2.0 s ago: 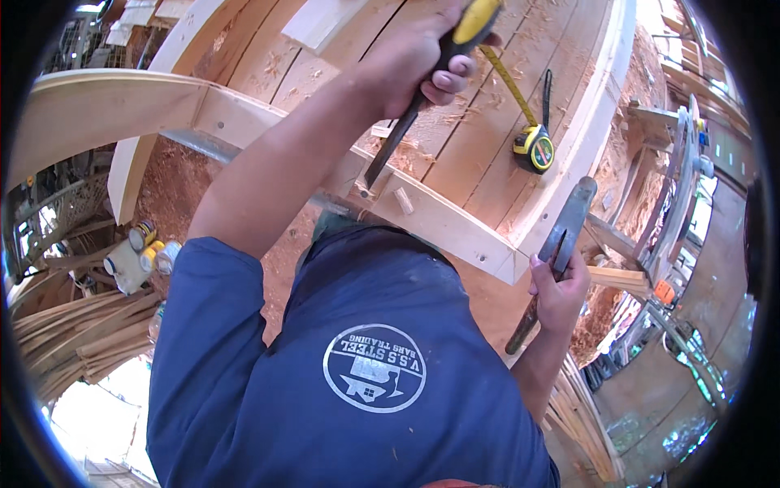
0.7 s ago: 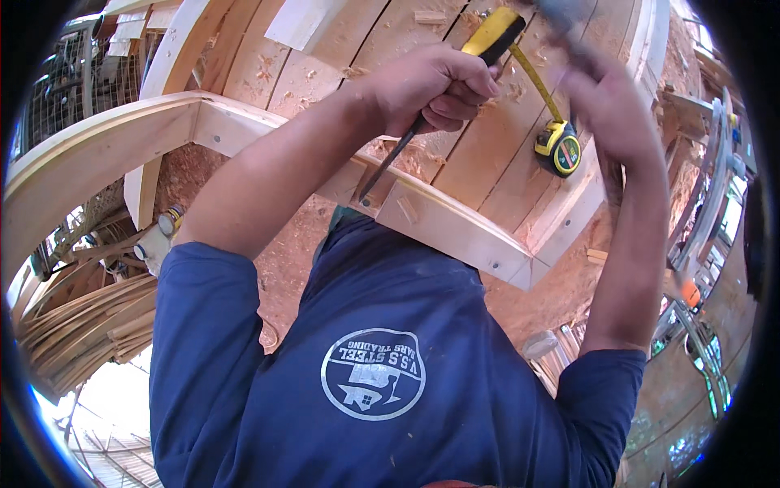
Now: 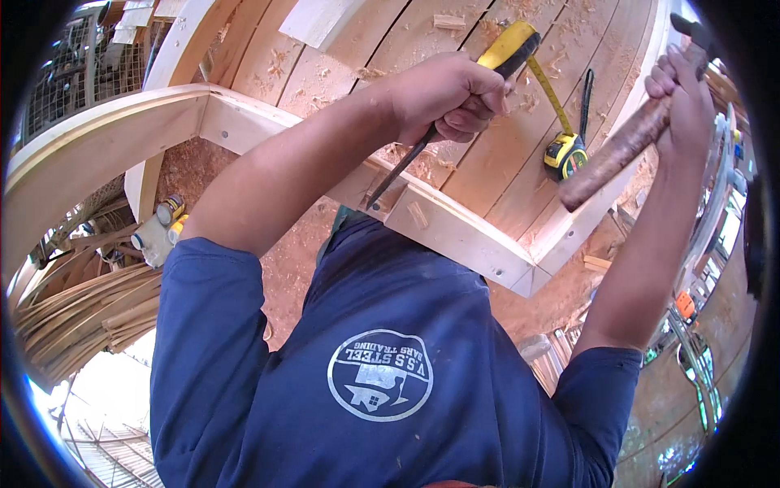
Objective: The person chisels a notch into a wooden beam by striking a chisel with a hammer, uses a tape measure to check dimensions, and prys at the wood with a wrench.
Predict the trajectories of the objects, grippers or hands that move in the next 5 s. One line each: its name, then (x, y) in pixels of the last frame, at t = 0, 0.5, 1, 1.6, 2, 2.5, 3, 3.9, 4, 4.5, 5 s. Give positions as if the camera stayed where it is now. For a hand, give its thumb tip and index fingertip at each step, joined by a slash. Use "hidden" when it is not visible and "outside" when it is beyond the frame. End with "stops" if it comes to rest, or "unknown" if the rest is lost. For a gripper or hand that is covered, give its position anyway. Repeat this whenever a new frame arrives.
chisel with yellow and black handle: (456, 110) (445, 91) (449, 100) (466, 114) (468, 125) (438, 126) (340, 263) (475, 115) (492, 111) (467, 108) (449, 107)
claw hammer with wooden handle: (648, 120) (650, 135) (665, 143) (650, 135) (633, 143) (608, 169) (611, 223) (618, 276) (618, 276) (621, 221) (643, 143)
left hand: (503, 107)/(494, 93) (502, 70)/(481, 58) (500, 88)/(482, 75) (511, 111)/(500, 94) (516, 125)/(509, 109) (498, 126)/(473, 112) (365, 257)/(366, 213) (559, 29)/(562, 60) (589, 82)/(580, 41) (542, 104)/(522, 29) (515, 90)/(494, 48)
right hand: (656, 44)/(647, 46) (637, 74)/(631, 59) (662, 85)/(653, 62) (642, 77)/(637, 66) (620, 101)/(615, 84) (587, 143)/(586, 122) (592, 201)/(597, 169) (602, 258)/(614, 228) (604, 256)/(614, 229) (615, 193)/(615, 167) (637, 72)/(627, 62)

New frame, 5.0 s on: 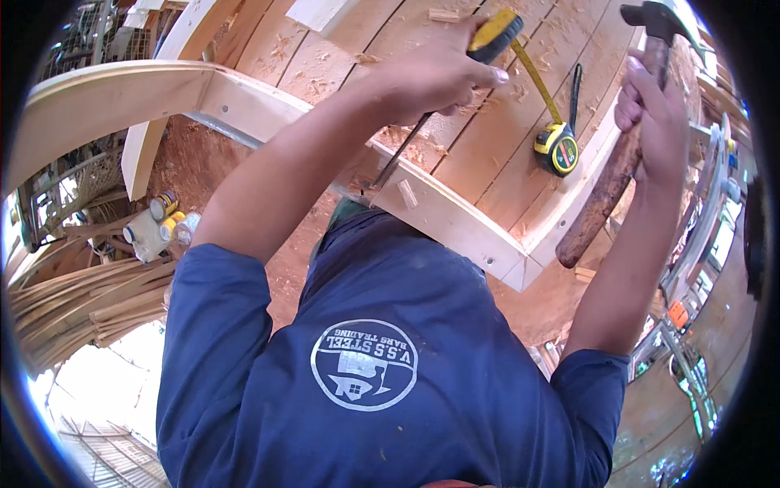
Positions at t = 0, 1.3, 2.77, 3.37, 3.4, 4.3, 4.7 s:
chisel with yellow and black handle: (446, 95) (405, 128) (356, 224) (325, 266) (327, 266) (337, 264) (341, 263)
claw hammer with wooden handle: (634, 134) (630, 156) (597, 407) (312, 209) (303, 198) (301, 166) (290, 183)
left hand: (509, 79)/(491, 44) (433, 176)/(453, 115) (386, 232)/(385, 215) (335, 254)/(322, 239) (337, 255)/(323, 240) unknown
right hand: (626, 64)/(618, 59) (603, 128)/(609, 92) (565, 418)/(568, 349) (235, 181)/(242, 153) (228, 174)/(240, 153) (223, 160)/(246, 154) (224, 188)/(253, 177)

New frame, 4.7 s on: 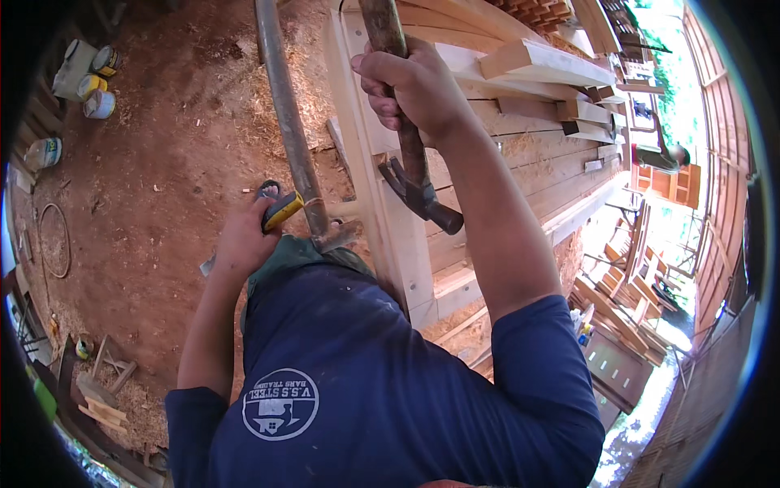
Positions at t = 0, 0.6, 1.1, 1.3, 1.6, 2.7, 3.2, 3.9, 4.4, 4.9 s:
chisel with yellow and black handle: (253, 229) (258, 268) (286, 292) (326, 282) (327, 265) (280, 362) (367, 261) (371, 258) (371, 258) (381, 279)
claw hammer with wooden handle: (402, 110) (395, 116) (401, 91) (384, 75) (360, 72) (393, 46) (389, 51) (396, 49) (398, 47) (370, 59)
left hand: (275, 227)/(271, 203) (276, 259)/(267, 243) (304, 282)/(295, 269) (346, 266)/(333, 255) (365, 252)/(335, 242) (293, 339)/(282, 341) (422, 245)/(385, 238) (422, 246)/(388, 242) (425, 246)/(390, 244) (419, 259)/(385, 250)
right hand: (355, 61)/(381, 81) (350, 50)/(368, 66) (353, 1)/(362, 17) outside outside outside outside outside outside outside

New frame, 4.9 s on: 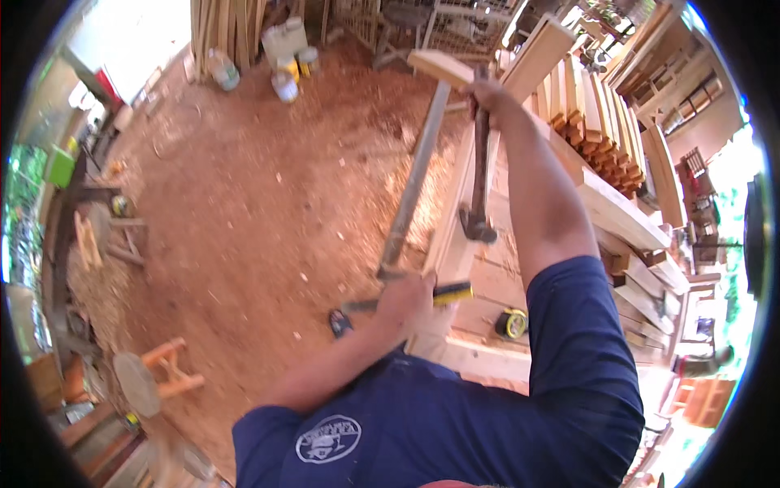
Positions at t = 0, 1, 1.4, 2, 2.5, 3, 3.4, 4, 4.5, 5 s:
chisel with yellow and black handle: (412, 299) (523, 274) stops
claw hammer with wooden handle: (480, 159) (652, 286) (597, 362) (222, 154) (257, 114) (333, 87) (327, 120) (406, 72) (418, 43) (411, 44)
left hand: (448, 305)/(427, 286) (516, 303)/(521, 302) (451, 315)/(482, 298) (212, 139)/(207, 147) (229, 96)/(228, 89) (208, 136)/(206, 142) (277, 15)/(276, 17) outside outside outside
right hand: (463, 89)/(470, 95) (662, 258)/(668, 266) (661, 429)/(663, 408) (217, 155)/(238, 146) (249, 128)/(261, 131) (321, 93)/(328, 99) (315, 112)/(319, 121) (396, 70)/(401, 78) (411, 39)/(413, 46) (404, 41)/(405, 46)

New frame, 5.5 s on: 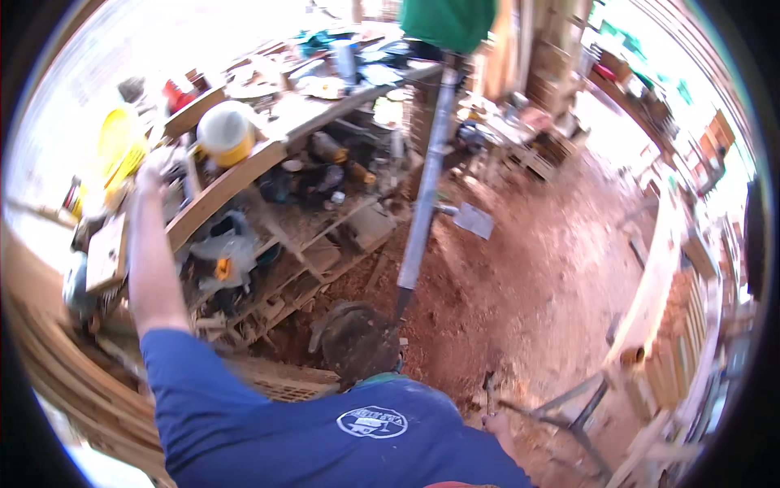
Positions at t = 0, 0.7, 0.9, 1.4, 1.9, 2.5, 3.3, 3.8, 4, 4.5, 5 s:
claw hammer with wooden handle: (491, 403) (474, 477) outside outside outside hidden hidden hidden hidden hidden hidden
metal combination wrench: hidden (200, 137) (510, 262) outside hidden outside outside stops
left hand: (183, 155)/(191, 154) (228, 120)/(222, 115) (517, 284)/(513, 254) outside unknown
right hand: (490, 421)/(493, 426) (459, 487)/outside outside outside outside unknown

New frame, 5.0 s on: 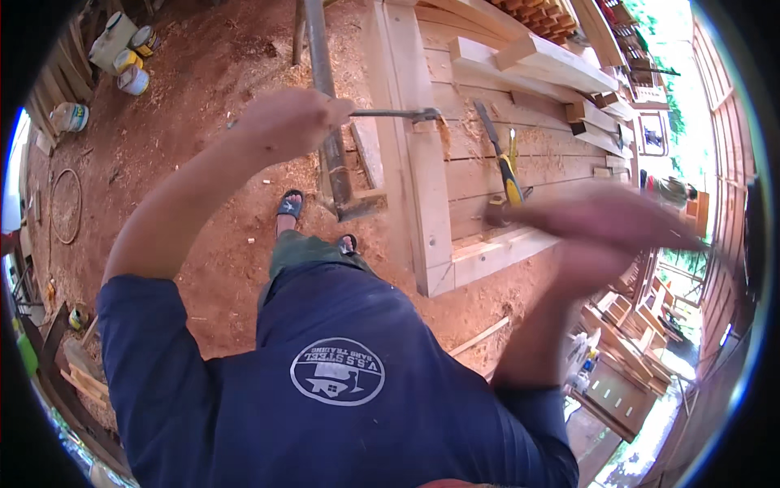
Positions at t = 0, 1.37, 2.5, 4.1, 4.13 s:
claw hammer with wooden handle: (603, 222) (728, 218) (690, 239) (536, 192) (466, 183)
right hand: (555, 179)/(550, 181) (729, 264)/(722, 240) (635, 236)/(631, 227) (622, 239)/(630, 221) (553, 221)/(563, 206)

